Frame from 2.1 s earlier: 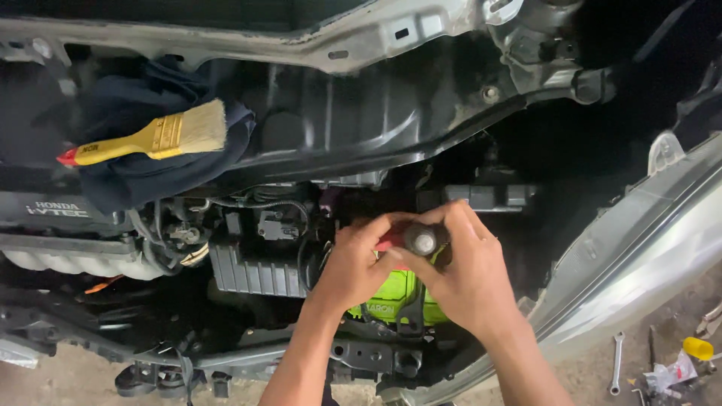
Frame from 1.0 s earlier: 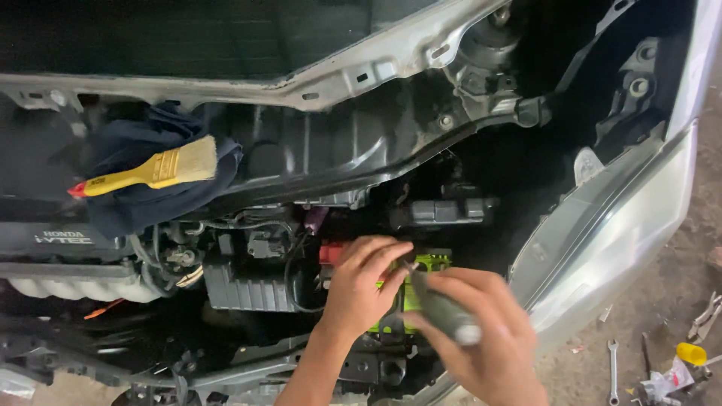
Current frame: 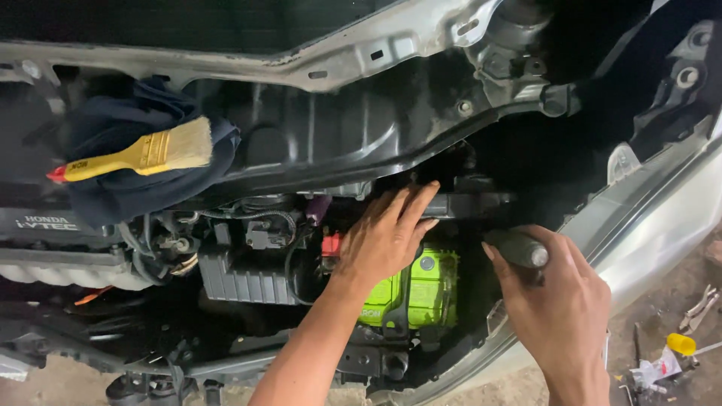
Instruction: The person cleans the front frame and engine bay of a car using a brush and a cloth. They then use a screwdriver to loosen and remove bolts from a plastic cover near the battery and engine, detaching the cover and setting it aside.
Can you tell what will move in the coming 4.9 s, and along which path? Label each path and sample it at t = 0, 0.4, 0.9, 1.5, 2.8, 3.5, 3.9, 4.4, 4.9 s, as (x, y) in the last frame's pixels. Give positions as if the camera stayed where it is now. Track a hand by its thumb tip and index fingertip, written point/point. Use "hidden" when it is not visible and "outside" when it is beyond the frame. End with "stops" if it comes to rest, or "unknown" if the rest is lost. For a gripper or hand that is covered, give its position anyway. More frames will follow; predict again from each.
green-handled screwdriver: (510, 246) (581, 273) (448, 164) (411, 158) (339, 108) (318, 113) stops
left hand: (432, 220)/(435, 184) (435, 221)/(436, 186) (436, 223)/(428, 186) (422, 243)/(435, 217) (309, 121)/(321, 107) (477, 187)/(482, 174) (451, 182)/(451, 185) (450, 156)/(442, 164) (452, 148)/(456, 168)
right hand: (489, 252)/(522, 235) (581, 261)/(624, 254) (499, 142)/(503, 155) (453, 131)/(454, 150) (407, 96)/(403, 96) (504, 184)/(494, 188) (498, 175)/(493, 171) (499, 148)/(504, 157) (472, 170)/(484, 165)

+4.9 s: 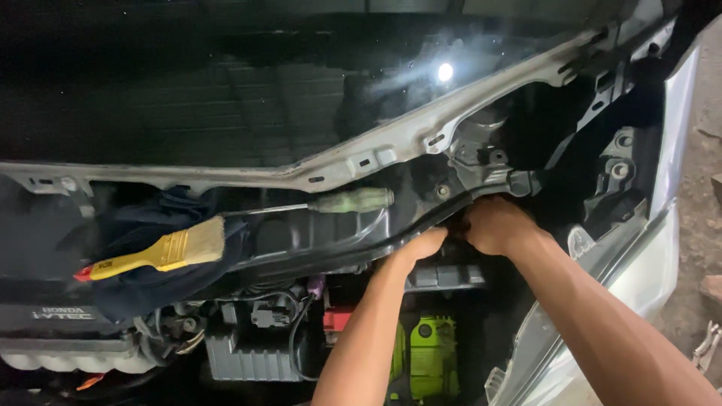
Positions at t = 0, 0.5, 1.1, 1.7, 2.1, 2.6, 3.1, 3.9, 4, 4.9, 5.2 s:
left hand: (437, 212)/(443, 228) (441, 204)/(438, 216) (426, 235)/(421, 239) (437, 209)/(432, 223) (429, 228)/(425, 235) (428, 218)/(424, 214) (454, 202)/(446, 201) (451, 234)/(441, 222) (455, 237)/(444, 230) (451, 230)/(440, 213) (458, 236)/(432, 208)
right hand: (457, 233)/(468, 226) (464, 227)/(468, 224) (454, 249)/(442, 233) (460, 245)/(450, 235) (459, 246)/(457, 248) (461, 248)/(459, 249) (479, 245)/(462, 232) (496, 276)/(505, 271) (491, 274)/(495, 261) (509, 265)/(508, 262) (510, 265)/(510, 262)

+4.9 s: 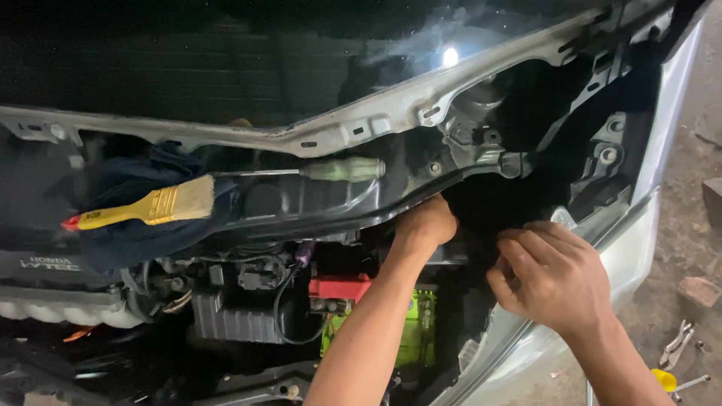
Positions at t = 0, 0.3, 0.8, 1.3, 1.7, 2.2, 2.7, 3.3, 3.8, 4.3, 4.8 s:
left hand: (448, 216)/(438, 200) (454, 223)/(431, 193) (456, 197)/(447, 193) (453, 205)/(461, 209) (461, 228)/(458, 235) (471, 264)/(445, 227) (465, 267)/(447, 236) (447, 264)/(434, 226) (431, 271)/(435, 237) (429, 267)/(435, 243) (436, 270)/(437, 216)

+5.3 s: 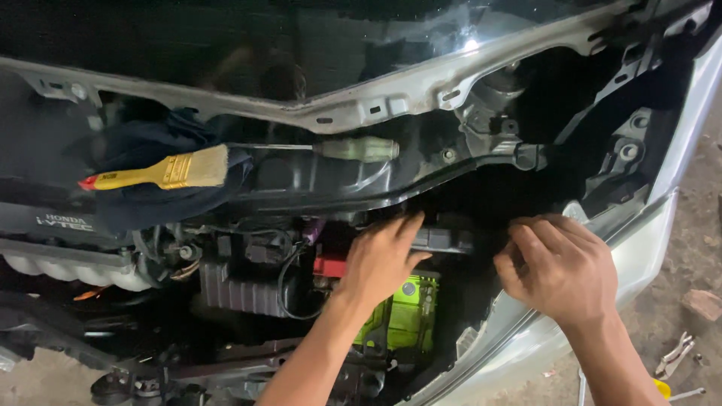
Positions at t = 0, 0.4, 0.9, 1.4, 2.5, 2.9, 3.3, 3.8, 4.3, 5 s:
left hand: (429, 255)/(422, 213) (423, 253)/(420, 225) (424, 247)/(436, 235) (426, 290)/(408, 293) (291, 270)/(289, 274) (297, 279)/(300, 269) (307, 286)/(306, 274) (291, 289)/(290, 282) (298, 280)/(293, 281) (276, 263)/(273, 274)
right hand: (515, 235)/(517, 242) (514, 238)/(519, 246) (512, 235)/(520, 248) (514, 234)/(522, 245) (518, 235)/(527, 257) (441, 272)/(431, 252) (310, 261)/(306, 270) (291, 297)/(287, 293) (299, 322)/(296, 316) (342, 266)/(338, 254)

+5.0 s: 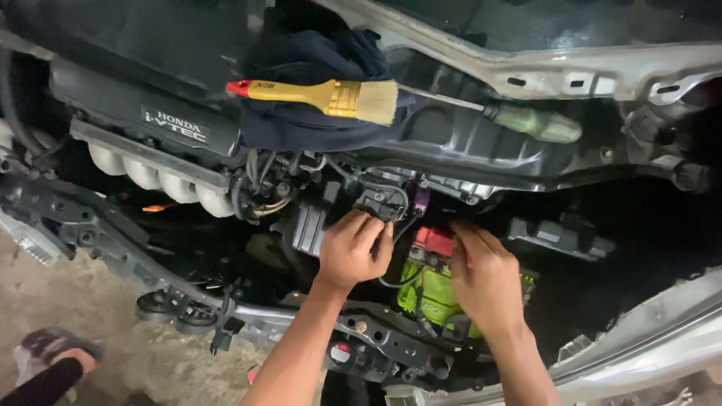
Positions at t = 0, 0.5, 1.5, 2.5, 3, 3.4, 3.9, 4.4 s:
left hand: (391, 224)/(382, 234) (396, 235)/(385, 232) (399, 242)/(384, 232) (382, 238)/(377, 235) (362, 224)/(350, 187) (354, 225)/(348, 186) (356, 233)/(349, 188) (314, 175)/(334, 157)
right hand: (452, 243)/(451, 231) (426, 229)/(428, 209) (424, 218)/(430, 214) (409, 204)/(404, 194) (390, 197)/(385, 185) (387, 209)/(379, 192) (375, 200)/(375, 189) (348, 185)/(342, 175)

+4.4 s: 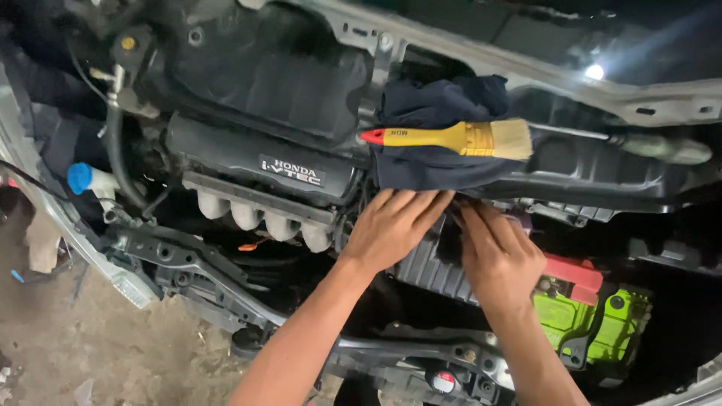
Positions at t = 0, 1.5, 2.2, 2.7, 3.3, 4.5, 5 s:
left hand: (429, 210)/(453, 192) (371, 205)/(358, 173) (371, 204)/(356, 195) (351, 199)/(352, 195) (351, 199)/(352, 194) (338, 197)/(345, 196) (317, 210)/(325, 206)
right hand: (470, 218)/(462, 209) (398, 210)/(387, 198) (390, 196)/(394, 203) (379, 203)/(383, 198) (383, 175)/(402, 199) (368, 220)/(384, 213) (363, 223)/(373, 229)

